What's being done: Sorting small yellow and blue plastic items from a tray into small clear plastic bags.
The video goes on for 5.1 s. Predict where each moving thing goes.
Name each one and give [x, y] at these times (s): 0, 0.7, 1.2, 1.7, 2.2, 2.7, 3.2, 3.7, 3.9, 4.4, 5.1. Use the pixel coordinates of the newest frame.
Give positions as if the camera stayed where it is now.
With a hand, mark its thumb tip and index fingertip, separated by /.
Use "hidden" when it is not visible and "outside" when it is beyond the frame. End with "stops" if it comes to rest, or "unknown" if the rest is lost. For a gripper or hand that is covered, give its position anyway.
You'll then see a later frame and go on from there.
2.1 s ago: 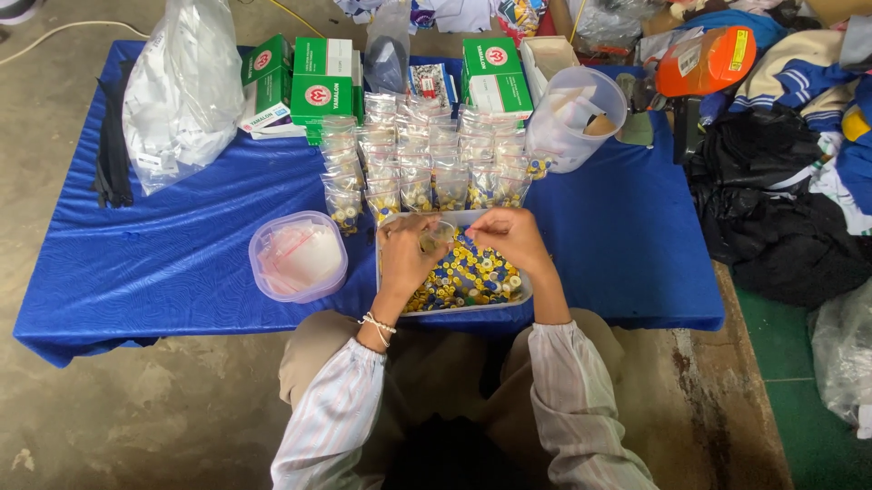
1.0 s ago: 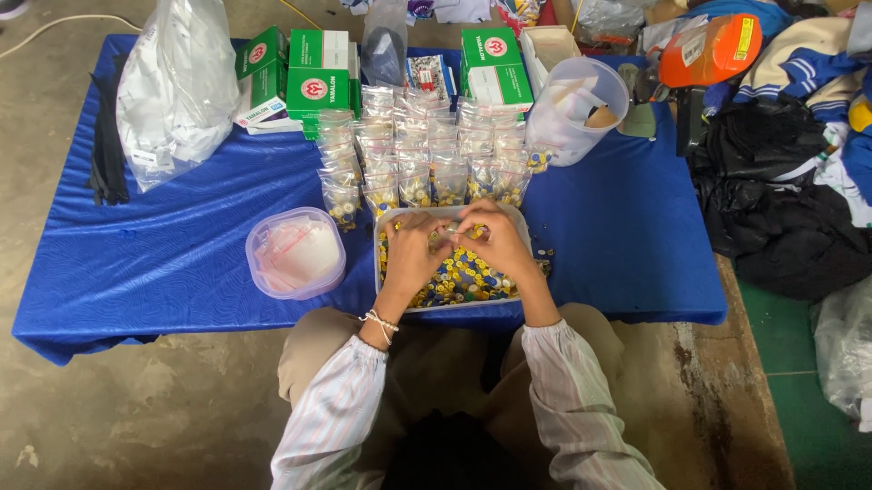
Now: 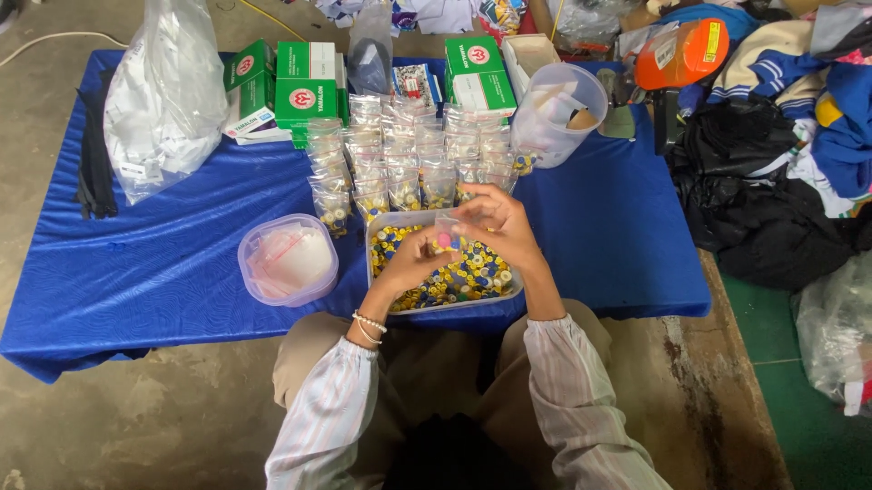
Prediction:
small clear zip bag with pink and blue buttons: [448, 234] [539, 164] [530, 169] stops
small clear zip bag: hidden hidden hidden hidden hidden [297, 254] [452, 258] [453, 262] [451, 263] [446, 226] [434, 232]
pink button: [444, 240] [542, 163] [529, 170] stops
left hand: [462, 252]/[465, 232] [449, 232]/[444, 209] [436, 232]/[437, 205] [289, 266]/[265, 251] [258, 249]/[258, 249] [323, 245]/[329, 241] [445, 267]/[457, 266] [454, 263]/[458, 263] [449, 262]/[451, 261] [429, 236]/[431, 238] [427, 240]/[420, 254]
right hand: [453, 228]/[458, 189] [552, 154]/[550, 151] [543, 159]/[543, 150] [556, 198]/[561, 187] [563, 224]/[562, 210] [517, 265]/[512, 252] [466, 251]/[456, 249] [454, 255]/[455, 262] [454, 255]/[454, 265] [456, 229]/[461, 228] [446, 241]/[440, 243]

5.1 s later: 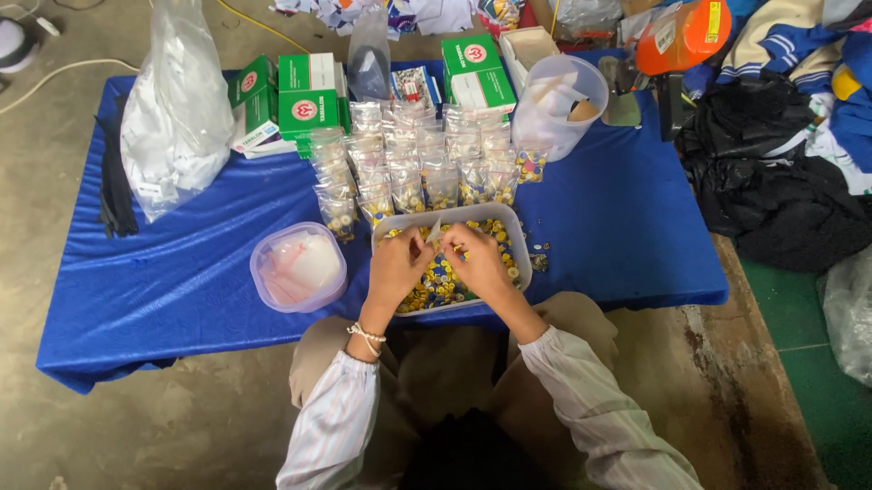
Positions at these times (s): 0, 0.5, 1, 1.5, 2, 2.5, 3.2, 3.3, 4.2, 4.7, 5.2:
small clear zip bag: [435, 235] [441, 251] [436, 247] [427, 241] [413, 235] [426, 243] [439, 252] [438, 252] [415, 235] [430, 246] [434, 251]
small pale button: hidden hidden hidden hidden hidden [459, 229] [442, 247] hidden hidden hidden hidden
small pale button: hidden hidden hidden hidden hidden hidden hidden hidden [426, 287] [456, 236] [438, 243]
left hand: [428, 244]/[422, 258] [444, 274]/[443, 215] [412, 262]/[409, 234] [426, 250]/[420, 234] [419, 243]/[407, 234] [427, 256]/[421, 231] [445, 260]/[437, 239] [453, 263]/[438, 241] [438, 244]/[408, 227] [446, 257]/[424, 240] [452, 259]/[434, 241]
right hand: [446, 244]/[441, 246] [451, 250]/[446, 250] [454, 253]/[453, 243] [462, 228]/[451, 207] [435, 294]/[439, 292] [457, 240]/[458, 228] [440, 246]/[440, 236] [441, 245]/[440, 237] [425, 292]/[420, 287] [459, 237]/[453, 227] [440, 241]/[438, 239]

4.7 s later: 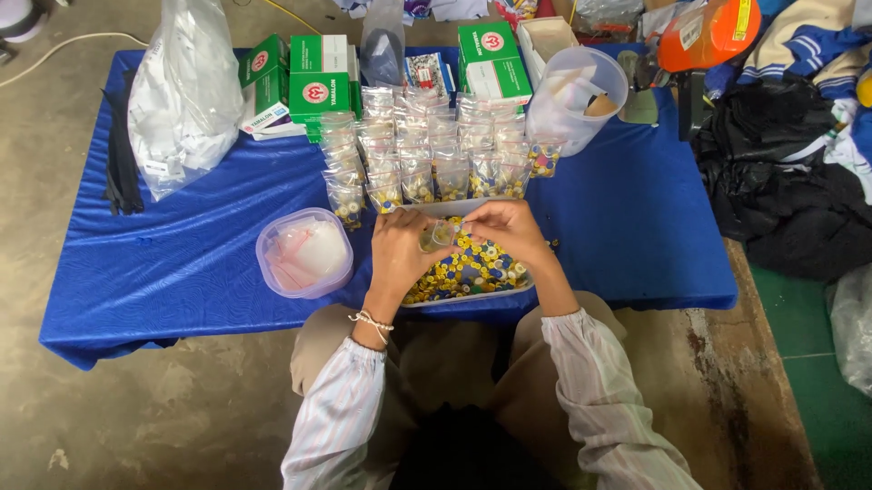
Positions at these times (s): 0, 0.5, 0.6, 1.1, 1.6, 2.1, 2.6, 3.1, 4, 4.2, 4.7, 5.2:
small clear zip bag: [439, 235] [443, 240] [441, 239] [442, 238] [429, 217] [428, 220] [439, 233] [446, 239] [443, 232] [440, 227] [443, 235] [443, 239]
small pale button: [466, 226] [447, 232] hidden hidden hidden hidden hidden hidden hidden hidden hidden hidden
left hand: [455, 248]/[433, 229] [460, 249]/[443, 230] [459, 248]/[441, 229] [452, 245]/[445, 227] [445, 228]/[430, 204] [443, 229]/[429, 201] [441, 245]/[437, 221] [455, 251]/[445, 230] [451, 241]/[440, 222] [454, 241]/[439, 215] [450, 248]/[442, 221] [454, 252]/[445, 228]
right hand: [468, 227]/[463, 217] [450, 230]/[447, 229] [449, 230]/[445, 232] [451, 235]/[452, 226] [452, 240]/[458, 246] [435, 285]/[437, 285] [469, 233]/[466, 225] [453, 230]/[455, 222] [489, 275]/[498, 272] [498, 277]/[502, 276] [472, 230]/[466, 218] [458, 227]/[453, 215]

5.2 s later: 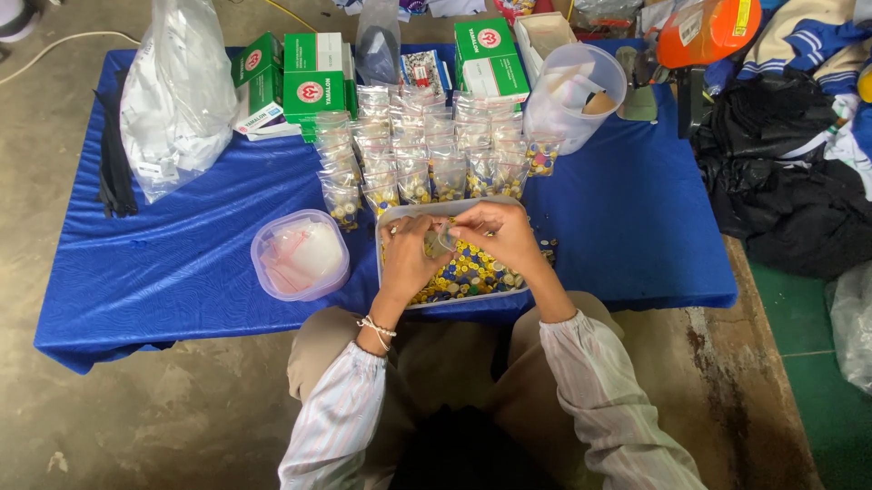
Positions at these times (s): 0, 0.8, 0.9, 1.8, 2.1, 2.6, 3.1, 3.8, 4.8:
white button: hidden hidden hidden hidden hidden hidden [474, 221] [447, 228] hidden
right hand: [454, 229]/[450, 217] [490, 277]/[492, 272] [485, 273]/[491, 269] [469, 219]/[465, 210] [489, 271]/[485, 250] [489, 272]/[489, 269] [465, 229]/[460, 219] [450, 232]/[445, 219] [467, 279]/[479, 281]

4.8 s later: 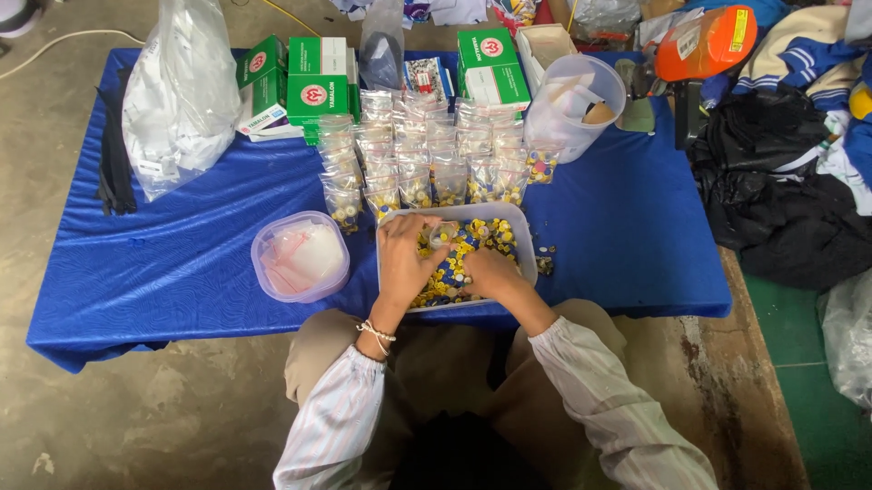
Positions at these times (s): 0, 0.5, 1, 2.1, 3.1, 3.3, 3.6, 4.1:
small clear zip bag: [441, 235] [433, 241] [442, 246] [429, 225] [442, 243] [445, 244] [441, 245] [468, 233]
small dark button: hidden [474, 235] [454, 235] hidden hidden hidden hidden hidden
left hand: [445, 245]/[437, 227] [440, 252]/[428, 238] [447, 257]/[440, 237] [453, 236]/[435, 206] [453, 257]/[444, 229] [452, 258]/[445, 229] [455, 255]/[442, 232] [470, 262]/[473, 246]
right hand: [466, 284]/[478, 286] [475, 236]/[469, 227] [460, 236]/[453, 228] [449, 291]/[452, 287] [460, 241]/[456, 226] [456, 242]/[454, 226] [449, 232]/[452, 226] [481, 223]/[473, 221]

